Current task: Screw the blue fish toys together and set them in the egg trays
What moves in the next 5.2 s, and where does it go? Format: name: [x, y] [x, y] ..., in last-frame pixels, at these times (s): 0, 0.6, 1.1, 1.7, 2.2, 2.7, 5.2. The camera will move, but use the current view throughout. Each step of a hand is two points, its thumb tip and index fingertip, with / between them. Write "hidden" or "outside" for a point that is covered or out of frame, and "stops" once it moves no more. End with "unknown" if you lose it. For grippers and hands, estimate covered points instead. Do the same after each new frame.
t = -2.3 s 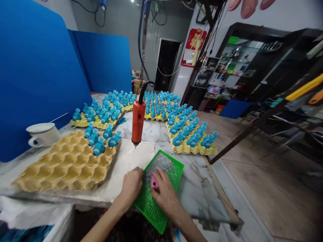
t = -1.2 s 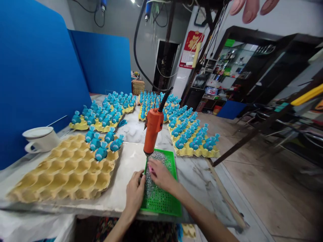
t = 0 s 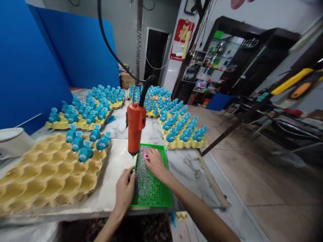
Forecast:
pink plastic piece: [146, 156] [142, 165] [149, 170] [140, 184] [145, 155] [144, 184] [160, 179]
left hand: [136, 171]/[137, 168] [136, 171]/[137, 169] [135, 171]/[137, 168] [135, 172]/[137, 168] [135, 171]/[137, 168] [135, 172]/[137, 168] [125, 179]/[129, 177]
right hand: [146, 158]/[144, 155] [141, 167]/[139, 160] [149, 174]/[144, 168] [140, 190]/[135, 180] [145, 160]/[142, 156] [143, 190]/[137, 184] [165, 162]/[163, 162]

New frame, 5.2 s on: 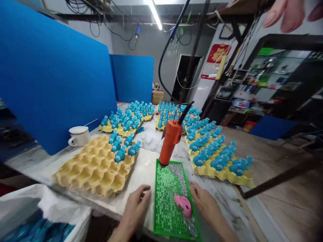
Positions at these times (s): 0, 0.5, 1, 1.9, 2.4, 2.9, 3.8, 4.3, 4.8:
orange electric screwdriver: [171, 142] [171, 142] [171, 142] [179, 171] [187, 173] [188, 173] [193, 180] [193, 174] [175, 173]
blue fish toy: [120, 155] [121, 153] [131, 166] [155, 208] [155, 209] stops
left hand: [150, 189]/[152, 189] [124, 157]/[120, 156] [134, 164]/[129, 165] [160, 203]/[161, 203] [160, 203]/[161, 204] [160, 203]/[160, 207] [162, 204]/[163, 201] [162, 204]/[163, 198] [161, 205]/[163, 202]

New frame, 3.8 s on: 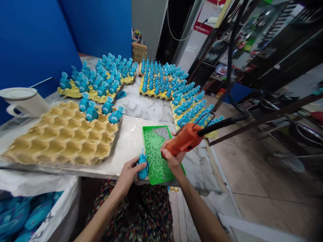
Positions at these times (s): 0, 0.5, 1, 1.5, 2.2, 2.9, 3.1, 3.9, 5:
orange electric screwdriver: [183, 141] [194, 137] [169, 138] [159, 136] [166, 133] [177, 136] [185, 139] [165, 135] [187, 138]
blue fish toy: [143, 166] [142, 166] [142, 168] [138, 170] [135, 163] [137, 158] [136, 157] [140, 162] [138, 158]
left hand: [149, 162]/[150, 159] [149, 162]/[149, 157] [148, 163]/[150, 159] [145, 163]/[144, 167] [143, 156]/[140, 155] [144, 150]/[139, 152] [143, 150]/[139, 150] [150, 154]/[146, 155] [142, 147]/[141, 152]
right hand: [162, 148]/[165, 146] [160, 148]/[164, 143] [145, 150]/[151, 139] [140, 152]/[142, 150] [151, 145]/[154, 144] [155, 144]/[159, 143] [152, 151]/[153, 150] [146, 157]/[146, 143] [156, 150]/[156, 149]

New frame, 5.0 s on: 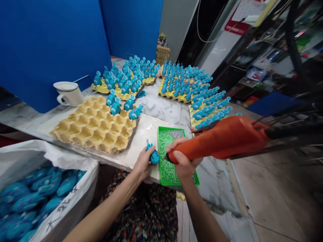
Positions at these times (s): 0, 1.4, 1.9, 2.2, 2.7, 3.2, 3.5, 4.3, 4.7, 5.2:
orange electric screwdriver: [220, 141] [205, 145] [196, 147] [200, 130] [190, 130] [192, 135] [199, 135] [196, 139] [194, 127] [190, 129]
blue fish toy: [116, 108] [116, 108] [115, 107] [115, 95] [153, 162] [154, 162] [155, 166] [154, 167] [150, 166] [147, 158]
right hand: [174, 150]/[174, 150] [176, 159]/[183, 135] [173, 159]/[177, 142] [176, 145]/[179, 145] [172, 141]/[177, 140] [172, 143]/[175, 144] [175, 142]/[177, 144] [160, 148]/[168, 139] [160, 147]/[162, 137] [169, 140]/[172, 140]

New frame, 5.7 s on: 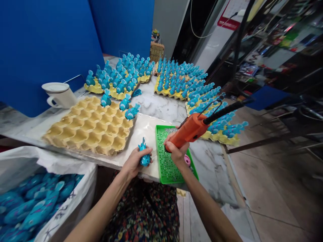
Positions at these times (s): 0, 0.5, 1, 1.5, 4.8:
orange electric screwdriver: [187, 132] [212, 134] [190, 134] [193, 129] hidden
blue fish toy: [144, 155] [149, 152] [149, 150] [149, 155] hidden
left hand: [154, 148]/[149, 149] [156, 144]/[151, 147] [156, 143]/[151, 145] [159, 149]/[155, 149] [134, 117]/[131, 115]
right hand: [167, 140]/[170, 138] [168, 145]/[169, 145] [158, 147]/[163, 144] [161, 150]/[163, 136] unknown

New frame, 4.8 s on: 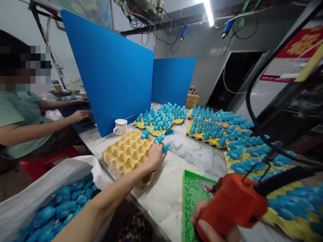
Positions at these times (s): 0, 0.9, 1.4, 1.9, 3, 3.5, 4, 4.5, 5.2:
orange electric screwdriver: hidden [230, 188] [233, 193] [234, 194] [235, 193] [225, 192] [224, 191] [223, 190] [230, 204]
blue fish toy: [165, 148] [178, 210] [178, 208] [178, 210] [177, 211] [174, 211] [172, 220] [173, 203] [176, 203]
left hand: [165, 153]/[163, 150] [184, 209]/[183, 213] [185, 209]/[184, 213] [186, 213]/[187, 212] [185, 213]/[185, 214] [184, 216]/[184, 217] [183, 221]/[177, 223] [181, 201]/[176, 206] [184, 202]/[177, 202]

